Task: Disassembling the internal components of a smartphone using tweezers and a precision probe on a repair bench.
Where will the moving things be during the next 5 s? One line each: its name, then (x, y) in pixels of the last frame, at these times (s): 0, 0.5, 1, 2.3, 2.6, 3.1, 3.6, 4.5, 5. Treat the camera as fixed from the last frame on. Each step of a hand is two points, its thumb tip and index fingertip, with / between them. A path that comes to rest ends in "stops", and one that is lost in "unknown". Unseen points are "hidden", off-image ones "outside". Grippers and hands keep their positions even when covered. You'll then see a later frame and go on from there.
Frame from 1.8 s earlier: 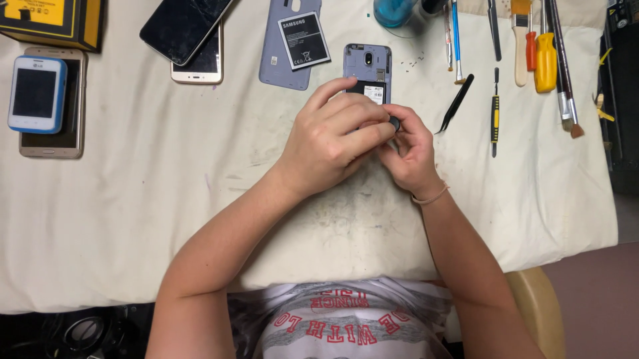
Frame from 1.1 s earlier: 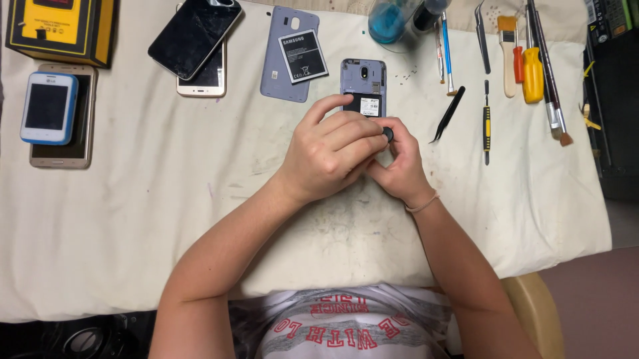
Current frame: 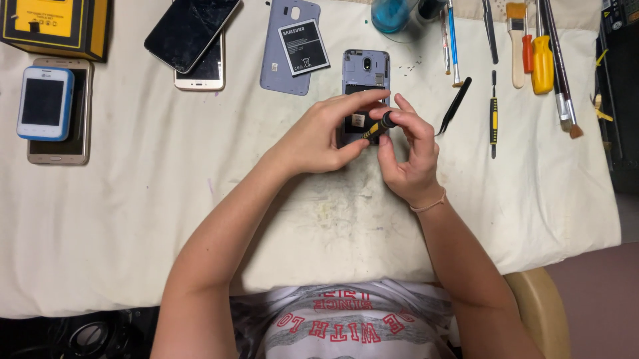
black and yellow precision screwdriver: (377, 128) (379, 127) (387, 132) (315, 174) (315, 172) (314, 174) (316, 174) (318, 170) (321, 153)
black curved tweezers: (455, 105) (455, 105) (455, 105) (416, 131) (413, 132) (409, 137) (407, 137) (444, 97) (468, 93)
left hand: (365, 142)/(388, 93) (379, 132)/(393, 99) (387, 133)/(392, 122) (334, 141)/(346, 113) (335, 141)/(345, 113) (336, 141)/(345, 113) (339, 144)/(346, 113) (342, 143)/(348, 114) (347, 130)/(347, 107)
right hand: (379, 131)/(392, 118) (371, 133)/(393, 115) (429, 112)/(454, 85) (384, 134)/(401, 132) (382, 138)/(391, 133) (378, 142)/(385, 135) (376, 144)/(383, 139) (424, 84)/(430, 91) (446, 81)/(452, 83)

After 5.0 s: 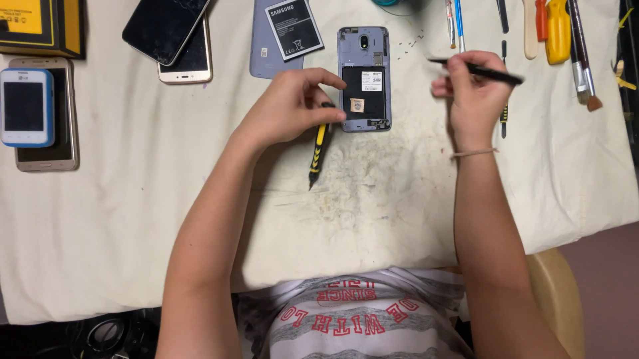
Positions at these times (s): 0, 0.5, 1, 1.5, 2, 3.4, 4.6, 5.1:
black and yellow precision screwdriver: (321, 145) (346, 111) (400, 93) (398, 93) (381, 101) (364, 116) hidden hidden
black curved tweezers: (477, 70) (453, 120) (461, 108) stops
left hand: (346, 118)/(345, 93) (367, 95)/(347, 85) (352, 100)/(337, 67) (295, 57)/(293, 66) (319, 67)/(327, 56) (367, 120)/(365, 114) (364, 110)/(369, 121) (362, 107)/(366, 109)
right hand: (453, 57)/(459, 58) (452, 94)/(461, 87) (364, 112)/(367, 107) (363, 108)/(364, 110) (352, 117)/(356, 113) (338, 129)/(350, 119) (351, 119)/(355, 107) (355, 125)/(362, 85)

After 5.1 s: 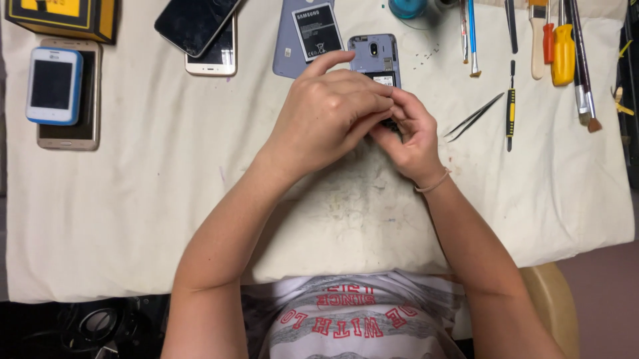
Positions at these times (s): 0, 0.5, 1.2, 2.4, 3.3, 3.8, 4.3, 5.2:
black and yellow precision screwdriver: hidden hidden hidden hidden (327, 137) (303, 156) stops
black curved tweezers: (475, 117) (475, 117) (475, 117) (475, 117) (480, 117) (501, 103) (409, 120) (406, 128)
left hand: (386, 105)/(389, 107) (388, 106)/(388, 112) (390, 108)/(395, 105) (392, 110)/(389, 116) (348, 93)/(352, 93) (349, 124)/(356, 94) (355, 134)/(357, 94) (356, 134)/(357, 95)
right hand: (372, 125)/(382, 88) (371, 126)/(371, 92) (370, 128)/(374, 110) (375, 121)/(383, 82) (469, 116)/(473, 137) (469, 96)/(475, 78) (384, 127)/(385, 120) (382, 131)/(382, 124)

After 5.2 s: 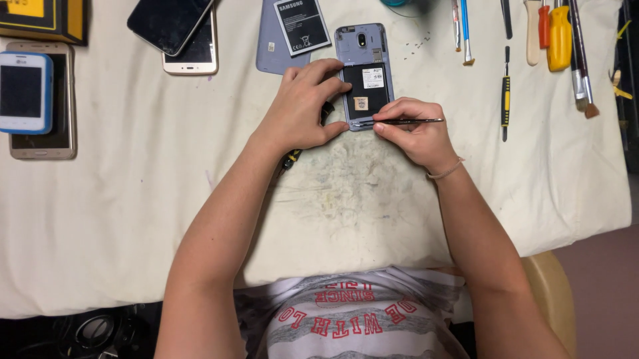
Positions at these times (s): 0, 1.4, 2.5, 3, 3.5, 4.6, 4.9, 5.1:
opened lavender smartphone: (364, 77) (366, 76) (377, 80) stops
black and yellow precision screwdriver: (293, 157) (292, 155) outside hidden hidden hidden hidden hidden
black curved tweezers: (399, 122) (411, 108) (464, 54) (463, 59) (464, 60) (482, 58) (490, 58) (495, 61)
left hand: (348, 129)/(347, 88) (345, 129)/(348, 89) outside unknown
right hand: (375, 125)/(375, 118) (386, 109)/(387, 109) (437, 52)/(442, 45) (436, 57)/(441, 50) (435, 57)/(442, 48) (453, 52)/(456, 47) (463, 48)/(468, 43) (478, 46)/(476, 44)

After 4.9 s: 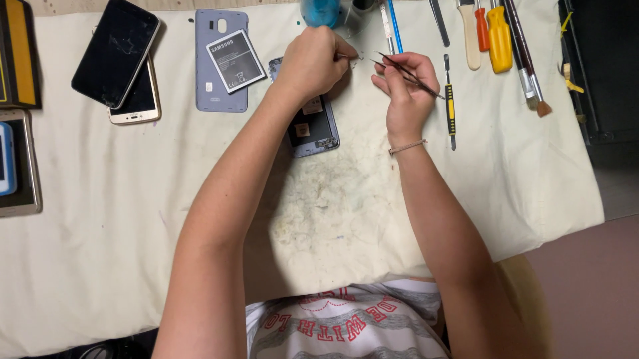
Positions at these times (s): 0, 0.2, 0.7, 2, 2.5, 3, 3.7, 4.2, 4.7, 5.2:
opened lavender smartphone: (313, 115) (313, 115) (313, 115) (313, 115) (313, 115) (313, 115) (302, 113) (305, 122) (301, 130) (300, 131)
black curved tweezers: (408, 76) (415, 77) (418, 105) (493, 113) (493, 113) (493, 113) (493, 113) (491, 107) (414, 80) (307, 80)
left hand: (338, 58)/(353, 56) (320, 58)/(332, 44) (178, 148)/(167, 137) (227, 141)/(185, 116) (224, 136)/(187, 118) (215, 137)/(192, 128) (303, 159)/(297, 141) (306, 169)/(298, 161) (299, 158)/(286, 147) (288, 143)/(267, 107)
right hand: (388, 66)/(391, 60) (401, 63)/(400, 60) (405, 94)/(421, 107) (397, 72)/(400, 66) (386, 71)/(398, 74) (392, 68)/(399, 78) (448, 65)/(450, 60) (493, 92)/(506, 108) (415, 71)/(418, 67) (291, 86)/(292, 85)

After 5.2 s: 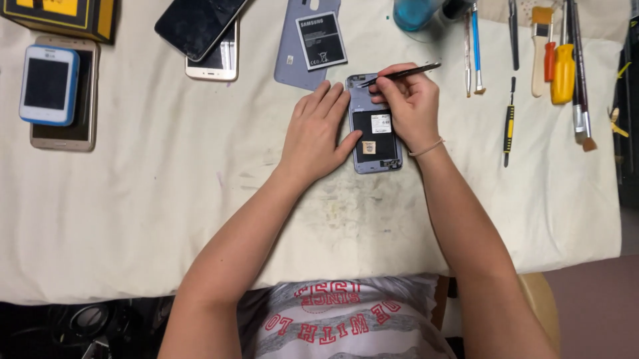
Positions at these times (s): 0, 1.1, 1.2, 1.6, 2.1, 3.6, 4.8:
opened lavender smartphone: (374, 123) (374, 123) (374, 123) (374, 123) (374, 123) (386, 114) (351, 124)
black curved tweezers: (401, 74) (385, 82) (396, 73) (408, 74) (430, 78) (490, 80) (424, 107)
left hand: (360, 132)/(348, 93) (361, 133)/(349, 97) (361, 132)/(349, 96) (361, 132)/(349, 95) (360, 123)/(346, 82) (383, 150)/(385, 100) (376, 149)/(375, 126)
right hand: (380, 77)/(381, 77) (372, 80)/(374, 84) (377, 77)/(381, 81) (388, 72)/(393, 76) (416, 69)/(415, 71) (475, 91)/(539, 73) (413, 111)/(397, 104)

